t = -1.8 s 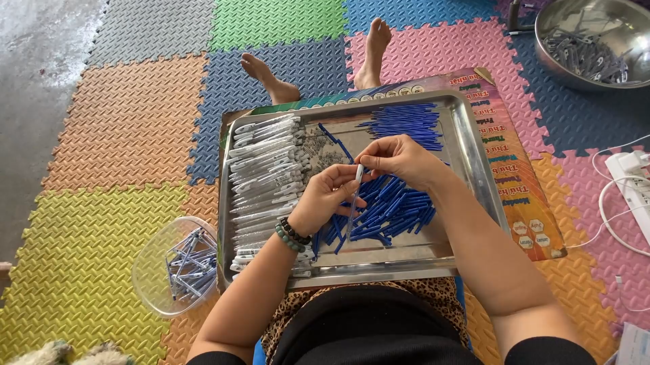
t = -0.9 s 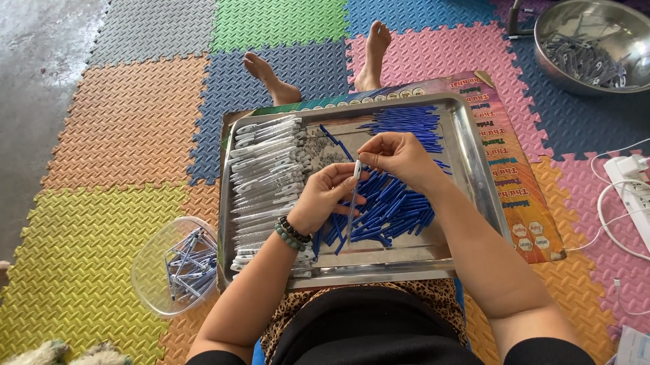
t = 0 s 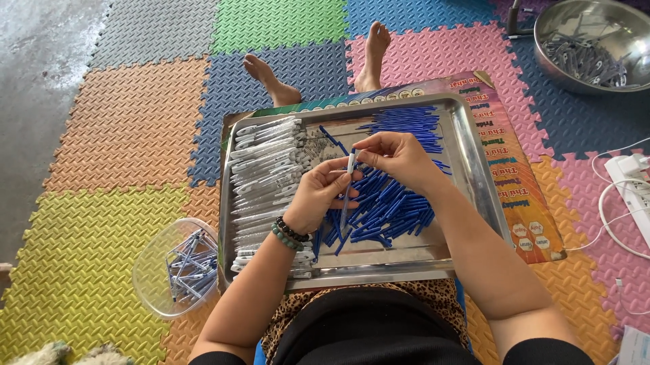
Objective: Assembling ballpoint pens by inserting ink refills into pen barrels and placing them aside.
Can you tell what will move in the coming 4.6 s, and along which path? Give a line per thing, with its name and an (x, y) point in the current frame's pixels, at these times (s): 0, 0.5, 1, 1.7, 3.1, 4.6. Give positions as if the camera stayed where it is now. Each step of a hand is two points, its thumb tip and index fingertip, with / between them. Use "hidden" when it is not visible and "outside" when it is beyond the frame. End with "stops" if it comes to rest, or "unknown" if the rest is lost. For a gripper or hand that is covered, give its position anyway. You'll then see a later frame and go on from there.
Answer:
left hand: (347, 173)/(349, 159) (344, 170)/(349, 157) (343, 170)/(347, 154) (347, 173)/(355, 164) (344, 167)/(348, 156) (213, 200)/(211, 187)
right hand: (361, 155)/(356, 147) (358, 154)/(356, 153) (360, 151)/(354, 144) (361, 147)/(358, 151) (358, 150)/(356, 148) (348, 167)/(353, 163)

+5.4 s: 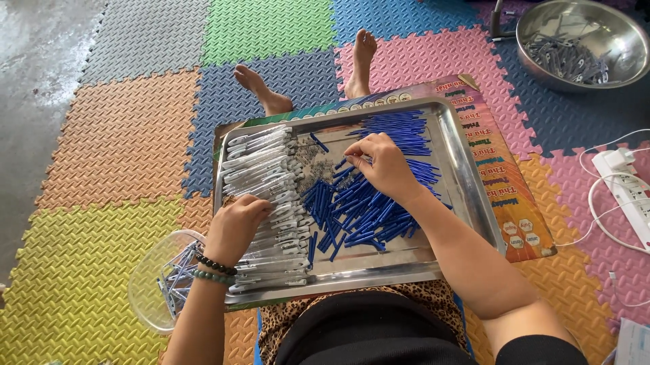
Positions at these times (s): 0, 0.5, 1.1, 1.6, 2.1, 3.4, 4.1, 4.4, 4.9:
white and clear pen barrel: hidden hidden (304, 186) (340, 200) (340, 204) (342, 201) (342, 203) (342, 202) (348, 207)
thin blue ink refill: hidden hidden hidden hidden hidden hidden (372, 147) (356, 176) (363, 140)
left hand: (268, 212)/(269, 208) (288, 208)/(288, 205) (304, 188)/(299, 184) (345, 174)/(342, 158) (346, 180)/(344, 166) (332, 169)/(334, 156) (333, 171)/(335, 156) (333, 172)/(333, 153) (341, 176)/(344, 163)
right hand: (349, 157)/(345, 155) (351, 156)/(345, 153) (351, 152)/(352, 151) (346, 158)/(350, 152) (347, 162)/(347, 158) (393, 157)/(394, 155) (378, 147)/(363, 142) (357, 181)/(346, 167) (357, 152)/(348, 148)

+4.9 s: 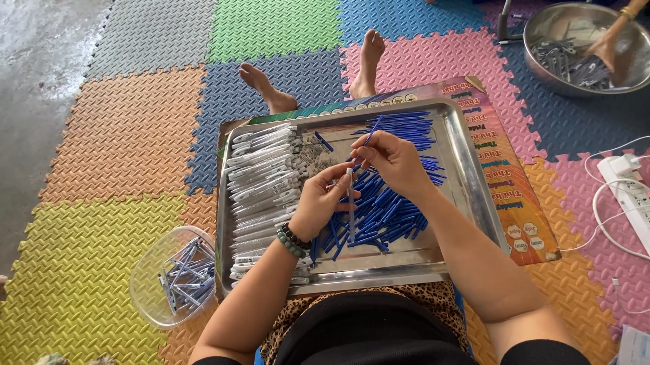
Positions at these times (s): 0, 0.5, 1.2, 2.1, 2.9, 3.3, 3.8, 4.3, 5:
thin blue ink refill: (369, 139) (364, 141) (357, 166) hidden hidden hidden hidden hidden hidden
left hand: (345, 174)/(349, 161) (349, 176)/(350, 164) (355, 180)/(357, 168) (334, 168)/(337, 154) (345, 176)/(347, 166) (349, 178)/(350, 168) stops
right hand: (362, 151)/(354, 146) (356, 160)/(353, 145) (360, 152)/(355, 143) (358, 203)/(359, 196) (356, 169)/(351, 163) (354, 166)/(354, 140) (356, 159)/(352, 130) (360, 159)/(359, 140) (358, 162)/(353, 148)

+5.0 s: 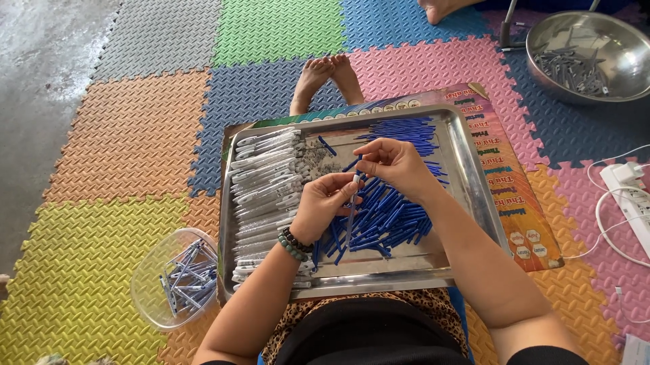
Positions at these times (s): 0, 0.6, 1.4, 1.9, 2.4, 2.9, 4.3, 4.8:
white and clear pen barrel: (352, 209) (357, 190) stops
right hand: (360, 165)/(356, 151) (372, 148)/(372, 140) (372, 146)/(370, 146) (374, 148)/(371, 149) (373, 149)/(378, 154) (373, 151)/(366, 151) (376, 149)/(372, 151) (373, 146)/(369, 146)

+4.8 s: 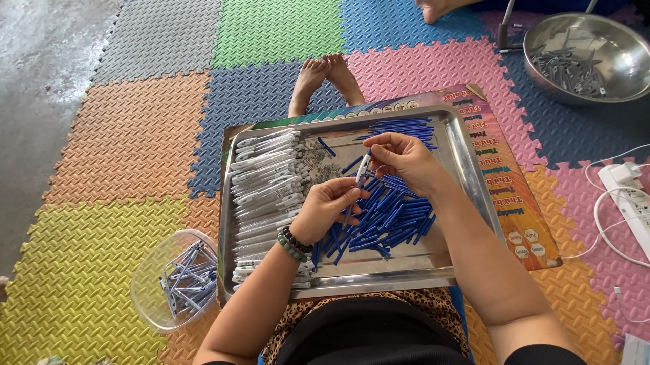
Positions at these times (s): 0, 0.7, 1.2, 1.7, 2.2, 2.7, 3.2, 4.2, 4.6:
white and clear pen barrel: (357, 188) (358, 188) (359, 186) (358, 187) (359, 188) (358, 189) (358, 190) (156, 252) hidden
left hand: (357, 190)/(359, 180) (356, 191)/(359, 176) (357, 192)/(358, 176) (356, 190)/(358, 176) (358, 192)/(360, 175) (356, 192)/(358, 176) (357, 191)/(359, 177) (157, 260)/(152, 247) (174, 211)/(165, 196)
right hand: (372, 147)/(368, 146) (372, 146)/(368, 146) (373, 141)/(373, 148) (375, 146)/(369, 147) (374, 146)/(372, 153) (372, 148)/(372, 155) (371, 149)/(372, 156) (348, 175)/(345, 172) (350, 176)/(351, 173)

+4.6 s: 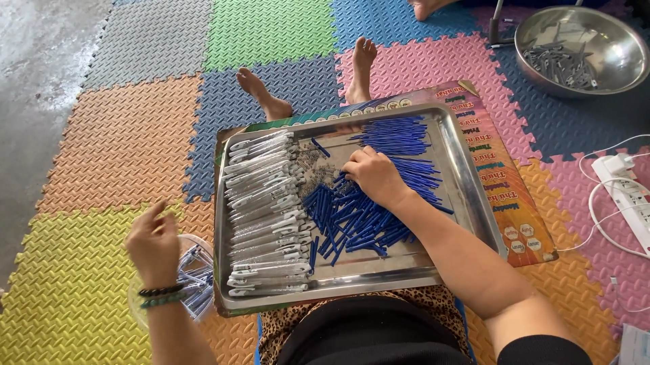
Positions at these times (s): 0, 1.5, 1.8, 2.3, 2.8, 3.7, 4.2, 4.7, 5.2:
white and clear pen barrel: hidden (325, 180) (324, 179) (316, 151) (338, 153) (353, 170) (354, 173) (353, 173) (348, 180)
left hand: (169, 216)/(160, 201) (324, 181)/(320, 139) (315, 167)/(292, 140) (279, 152)/(272, 157) (310, 163)/(300, 168) (339, 191)/(341, 174) (340, 194)/(343, 178) (343, 195)/(346, 175) (343, 193)/(346, 174)
right hand: (346, 175)/(346, 172) (354, 185)/(353, 179) (355, 182)/(355, 180) (357, 175)/(358, 175) (366, 142)/(372, 142) (371, 136)/(374, 129) (368, 139)/(371, 132) (365, 144)/(367, 135) (358, 154)/(356, 153)

